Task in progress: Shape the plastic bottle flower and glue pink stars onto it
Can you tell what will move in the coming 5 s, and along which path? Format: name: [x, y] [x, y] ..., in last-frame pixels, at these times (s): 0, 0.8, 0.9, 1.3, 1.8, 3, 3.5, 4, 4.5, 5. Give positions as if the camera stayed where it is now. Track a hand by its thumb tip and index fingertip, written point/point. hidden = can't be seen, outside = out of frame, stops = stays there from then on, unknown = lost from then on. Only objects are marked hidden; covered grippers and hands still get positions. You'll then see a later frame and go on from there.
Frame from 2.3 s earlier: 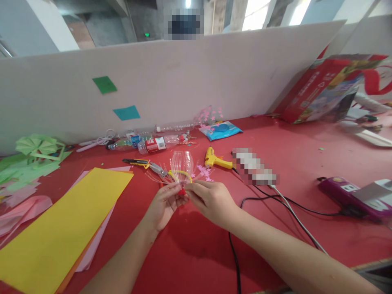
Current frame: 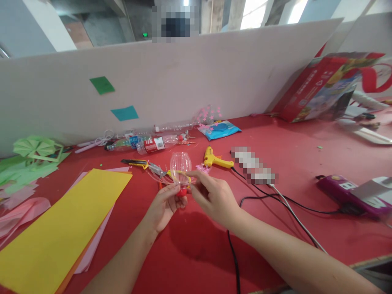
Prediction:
clear plastic bottle flower with red cap: [181, 180] [182, 181] [181, 181] [170, 178] [168, 178] [175, 181] [177, 184] [179, 183] stops
left hand: [182, 187]/[184, 187] [185, 188]/[187, 185] [184, 189]/[186, 184] [177, 183]/[174, 173] [173, 182]/[168, 168] [181, 188]/[181, 176] [181, 191]/[183, 179] [182, 191]/[183, 180] [182, 192]/[184, 181] [184, 193]/[187, 183]
right hand: [193, 185]/[185, 176] [194, 183]/[187, 174] [194, 183]/[186, 175] [204, 184]/[195, 178] [200, 179]/[193, 176] [195, 180]/[189, 182] [194, 180]/[190, 189] [191, 183]/[186, 185] [191, 185]/[188, 187] [192, 183]/[184, 181]

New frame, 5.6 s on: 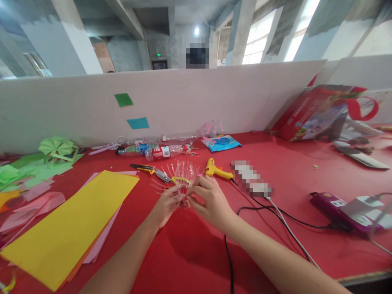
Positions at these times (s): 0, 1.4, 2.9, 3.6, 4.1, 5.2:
left hand: [186, 195]/[188, 187] [180, 190]/[182, 182] [185, 195]/[185, 185] [186, 194]/[186, 186] stops
right hand: [189, 195]/[187, 198] [201, 188]/[194, 194] [190, 194]/[187, 199] [188, 202]/[185, 208] [191, 196]/[186, 196] [188, 198]/[184, 206]

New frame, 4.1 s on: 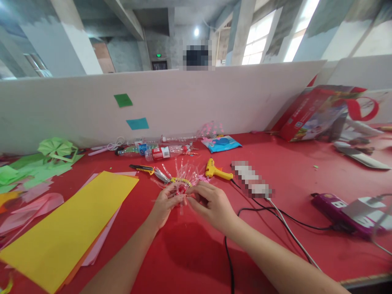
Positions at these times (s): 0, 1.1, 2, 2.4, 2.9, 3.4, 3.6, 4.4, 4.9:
right hand: [191, 197]/[186, 198] [188, 200]/[184, 207] [192, 196]/[186, 196] [190, 197]/[183, 199] [193, 195]/[185, 191] [192, 196]/[187, 195] [191, 197]/[188, 200] [188, 199]/[186, 206] [187, 199]/[182, 199]

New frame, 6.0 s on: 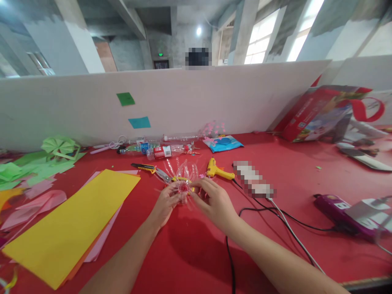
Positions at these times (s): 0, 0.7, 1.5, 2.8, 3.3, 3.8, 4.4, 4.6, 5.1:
right hand: [194, 192]/[189, 190] [192, 195]/[190, 200] [190, 198]/[187, 204] [196, 191]/[189, 190] [191, 196]/[188, 200] [189, 200]/[187, 208] [190, 197]/[186, 199] [188, 198]/[184, 201] [204, 189]/[195, 189]

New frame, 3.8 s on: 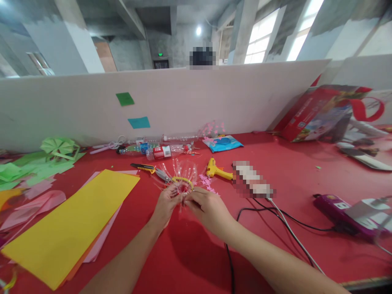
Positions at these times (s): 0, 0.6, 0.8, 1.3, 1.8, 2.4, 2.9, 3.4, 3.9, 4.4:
right hand: [189, 201]/[186, 208] [189, 197]/[185, 199] [188, 198]/[184, 201] [203, 189]/[195, 189] [195, 190]/[190, 191] [193, 191]/[193, 191] [197, 190]/[195, 192] [194, 192]/[190, 191] [188, 197]/[187, 202] [187, 200]/[185, 205]

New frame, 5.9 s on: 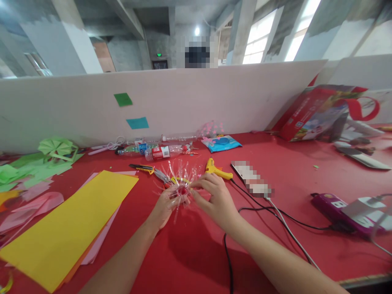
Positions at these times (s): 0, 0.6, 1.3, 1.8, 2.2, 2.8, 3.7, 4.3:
clear plastic bottle flower with red cap: [182, 189] [181, 190] [179, 187] [180, 189] [179, 190] [177, 187] stops
left hand: [187, 196]/[187, 186] [187, 197]/[187, 188] [186, 193]/[186, 184] [186, 195]/[185, 184] [185, 196]/[183, 183] [184, 192]/[182, 184] [182, 190]/[179, 184] [182, 189]/[180, 184]
right hand: [194, 190]/[189, 190] [187, 198]/[184, 203] [186, 199]/[183, 204] [186, 198]/[185, 202] [188, 199]/[185, 202] [186, 214]/[177, 210] [192, 201]/[184, 198] [189, 204]/[181, 201]

